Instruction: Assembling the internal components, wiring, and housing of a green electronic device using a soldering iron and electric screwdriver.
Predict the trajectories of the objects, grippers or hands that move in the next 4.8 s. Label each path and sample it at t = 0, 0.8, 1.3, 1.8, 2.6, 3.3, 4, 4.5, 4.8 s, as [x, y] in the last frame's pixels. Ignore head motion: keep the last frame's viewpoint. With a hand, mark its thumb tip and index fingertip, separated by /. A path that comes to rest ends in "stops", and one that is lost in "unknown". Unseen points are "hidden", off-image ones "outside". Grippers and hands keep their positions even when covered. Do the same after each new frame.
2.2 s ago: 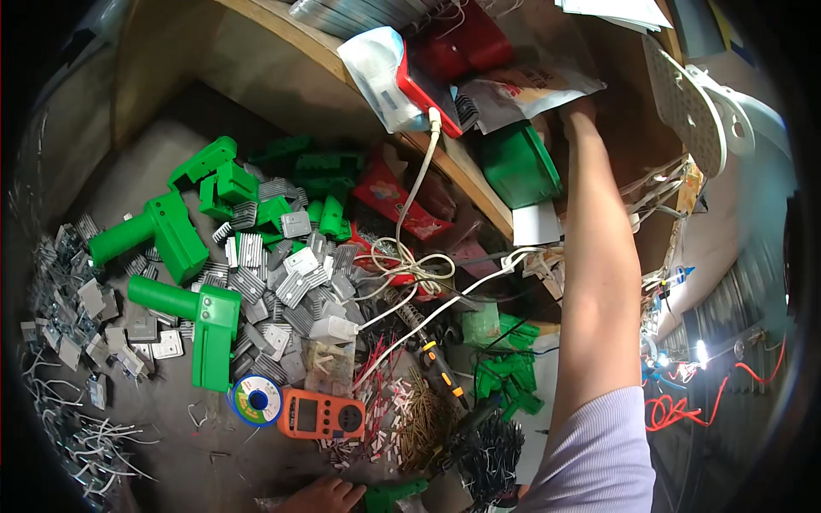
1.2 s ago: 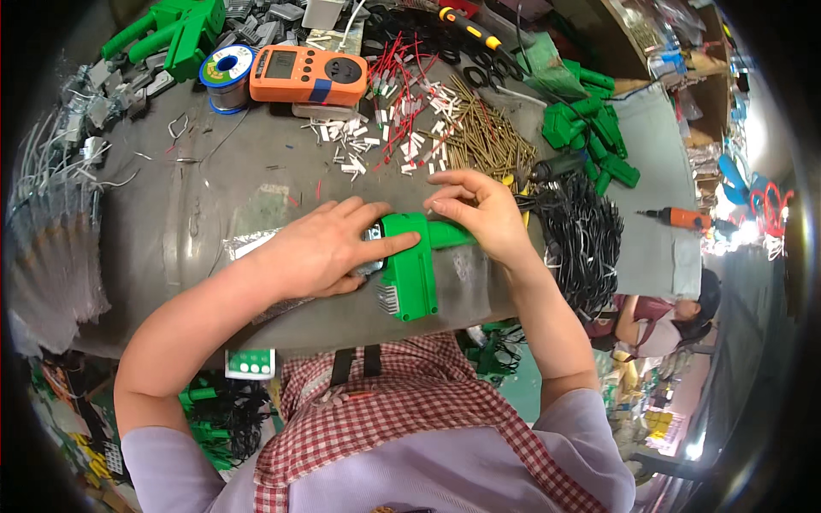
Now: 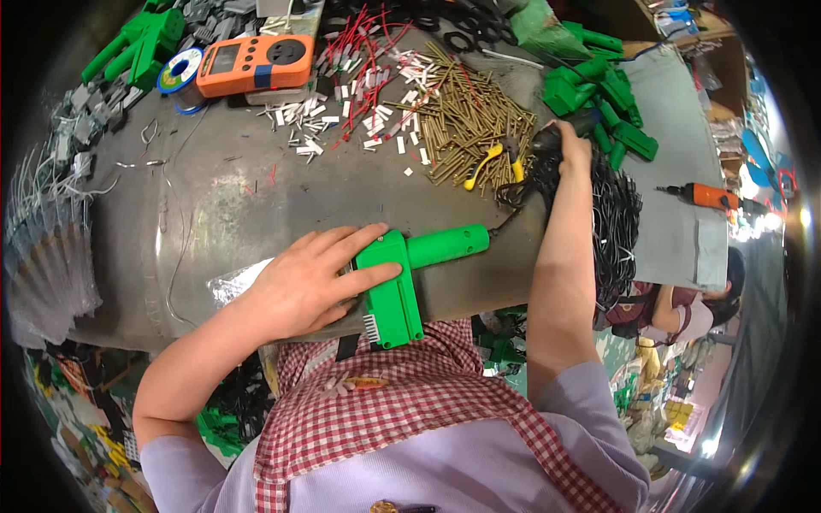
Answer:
green device with black power cord: [395, 276] [412, 312] [410, 315] [413, 319] [410, 319] [417, 314] [404, 328] [442, 323] [368, 345]
black electric screwdriver: [575, 126] [547, 259] [527, 248] [522, 246] [525, 265] [569, 258] [603, 188] stops
left hand: [340, 303]/[395, 268] [377, 324]/[428, 302] [383, 318]/[428, 301] [381, 325]/[426, 302] [383, 320]/[433, 298] [379, 320]/[432, 299] [350, 328]/[364, 303] [417, 361]/[440, 290] [393, 364]/[360, 330]
right hand: [562, 118]/[578, 125] [559, 350]/[578, 154] [526, 324]/[552, 129] [526, 309]/[515, 134] [555, 358]/[499, 174] [536, 291]/[469, 180] [539, 208]/[541, 179] [585, 188]/[571, 166] [583, 219]/[543, 157]

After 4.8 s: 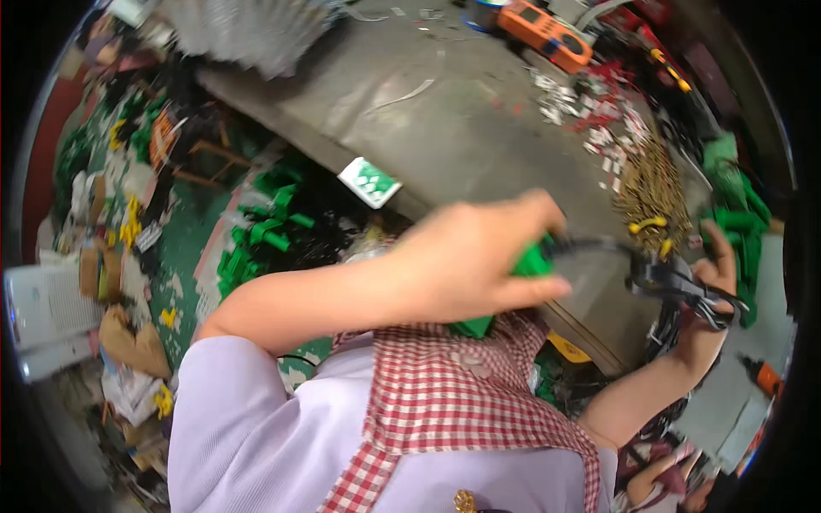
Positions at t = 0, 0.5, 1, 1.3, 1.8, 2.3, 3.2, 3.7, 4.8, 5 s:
green device with black power cord: [520, 267] [218, 210] [253, 179] hidden hidden hidden hidden hidden hidden hidden
bubble-wrapped heating plate with white leads: hidden hidden hidden hidden outside [492, 193] [496, 201] [515, 207] [540, 204] [540, 204]
black ring gasket: hidden hidden hidden hidden hidden [669, 123] [539, 228] [540, 237] [586, 236] [586, 236]
green housing half with handle: hidden hidden hidden hidden hidden hidden hidden [748, 229] [732, 319] [707, 271]
green housing cover: hidden hidden hidden hidden hidden hidden [730, 228] [730, 228] [706, 196] [701, 195]
left hand: [535, 292]/[534, 243] [194, 210]/[191, 195] [284, 185]/[272, 170] [260, 17]/[225, 12] [198, 16]/[190, 13] [512, 245]/[544, 214] [509, 240]/[555, 208] [529, 258]/[558, 236] [702, 256]/[748, 181] [668, 298]/[717, 241]
right hand: [717, 266]/[704, 223] [518, 235]/[510, 182] [526, 232]/[521, 205] [515, 233]/[506, 215] [624, 187]/[621, 174] [655, 126]/[659, 126] [536, 245]/[580, 181] [742, 225]/[755, 217] [701, 293]/[722, 304] [661, 267]/[705, 248]

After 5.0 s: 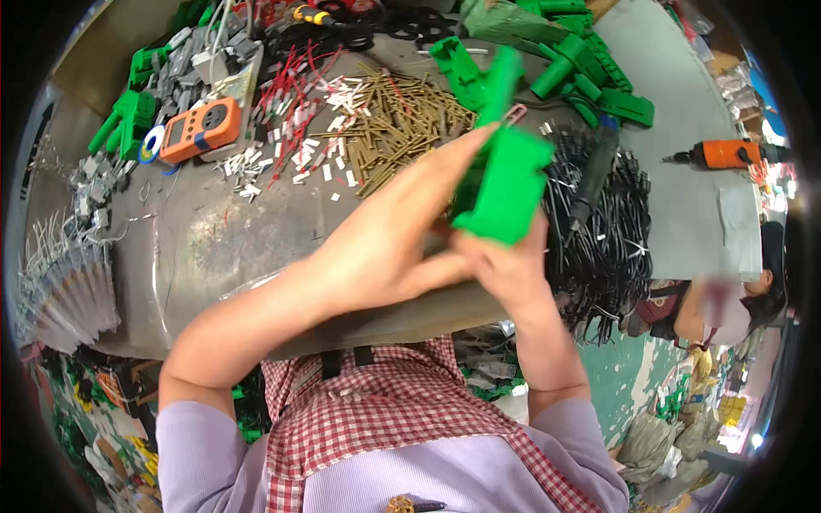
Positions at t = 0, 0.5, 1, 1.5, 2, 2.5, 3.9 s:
green housing half with handle: [505, 173] [242, 210] [190, 226] [189, 224] [234, 202] [246, 187] [329, 199]
left hand: [460, 265]/[472, 141] [276, 245]/[247, 218] [202, 253]/[178, 231] [191, 252]/[179, 226] [229, 228]/[215, 189] [250, 215]/[235, 169] [319, 272]/[310, 189]
right hand: [454, 216]/[492, 144] [319, 205]/[304, 191] [309, 100]/[307, 94] [289, 97]/[293, 86] [281, 199]/[267, 192] [286, 190]/[263, 177] [416, 240]/[369, 193]

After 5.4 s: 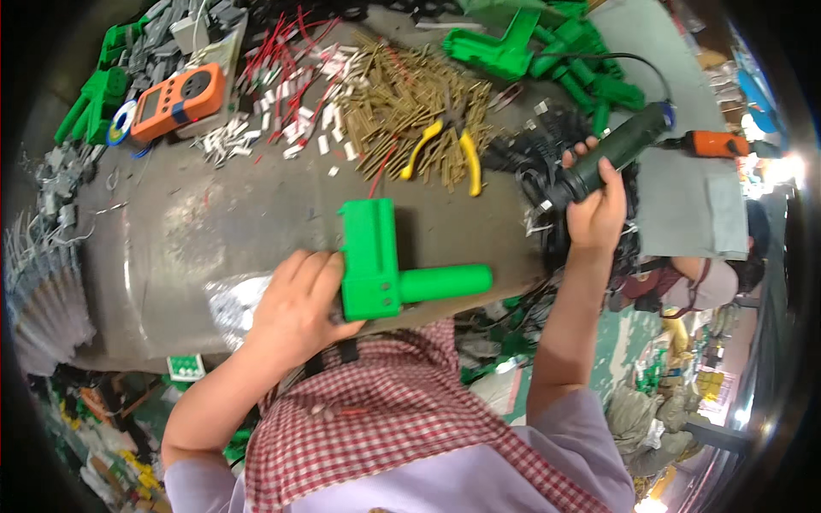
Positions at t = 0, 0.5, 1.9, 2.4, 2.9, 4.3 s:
black electric screwdriver: [613, 154] [524, 232] [527, 261] [513, 266] [515, 269] hidden
bubble-wrapped heating plate with white leads: [250, 305] [243, 302] [259, 283] [258, 290] [259, 289] [264, 296]
green housing half with handle: [378, 263] [375, 255] [364, 252] [359, 252] [357, 254] [333, 274]
left hand: [350, 313]/[339, 258] [343, 307]/[332, 252] [338, 302]/[319, 255] [337, 312]/[320, 255] [342, 309]/[325, 250] [206, 375]/[208, 370]
right hand: [605, 159]/[601, 138] [573, 207]/[551, 187] [582, 239]/[558, 203] [572, 253]/[554, 220] [574, 263]/[559, 228] [209, 367]/[198, 360]

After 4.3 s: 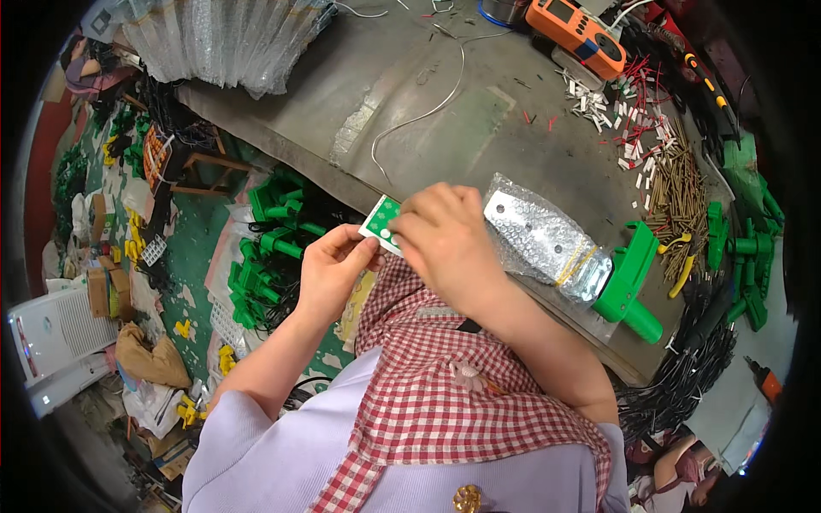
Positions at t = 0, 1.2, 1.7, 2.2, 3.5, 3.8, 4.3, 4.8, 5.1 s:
bubble-wrapped heating plate with white leads: [545, 240] [560, 251] [528, 232] [538, 229] [538, 229] [538, 229] [538, 229] [513, 215] [505, 213]
green housing half with handle: [629, 280] [608, 269] [586, 292] [589, 289] [589, 289] [589, 289] [589, 289] [585, 294] [579, 299]
red indicator lead wires: hidden hidden [627, 117] [670, 166] [608, 191] [617, 220] [564, 344] [660, 288] [619, 303]
sheet of round green stickers: [384, 222] [413, 229] stops
left hand: [374, 240]/[377, 236] [512, 252]/[541, 217] [514, 276]/[548, 235] [609, 144]/[611, 133] [588, 191]/[621, 178] [603, 207]/[604, 200] [516, 341]/[514, 325] [587, 287]/[599, 262] [598, 257]/[597, 250]
right hand: [406, 239]/[404, 225] [639, 266]/[642, 264] [626, 127]/[627, 125] [676, 160]/[666, 161] [612, 208]/[611, 195] [618, 235]/[619, 228] [603, 350]/[607, 340] [640, 285]/[633, 279] [599, 293]/[610, 284]

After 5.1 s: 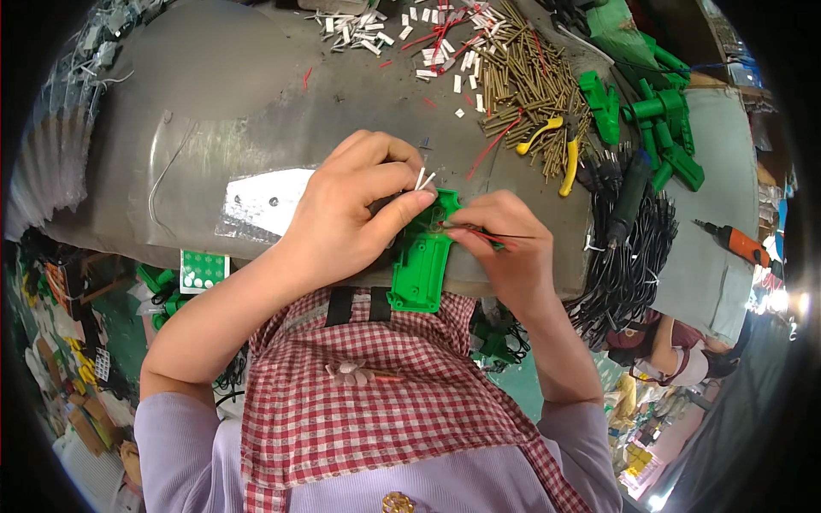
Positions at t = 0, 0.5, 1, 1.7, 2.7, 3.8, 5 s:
bubble-wrapped heating plate with white leads: [282, 205] [276, 207] [276, 206] [274, 209] [283, 207] [280, 219] [282, 227]
red indicator lead wires: [485, 235] [482, 241] [453, 235] [479, 231] [364, 324] [414, 210] [467, 206]
left hand: [418, 199]/[416, 190] [417, 204]/[422, 193] [424, 204]/[422, 192] [421, 200]/[420, 189] [392, 281]/[407, 193] [412, 194]/[407, 177] [405, 233]/[402, 215]
right hand: [454, 233]/[462, 218] [449, 241]/[452, 228] [449, 241]/[449, 228] [450, 227]/[456, 214] [492, 278]/[496, 244] [493, 207]/[494, 196] [437, 216]/[449, 209]

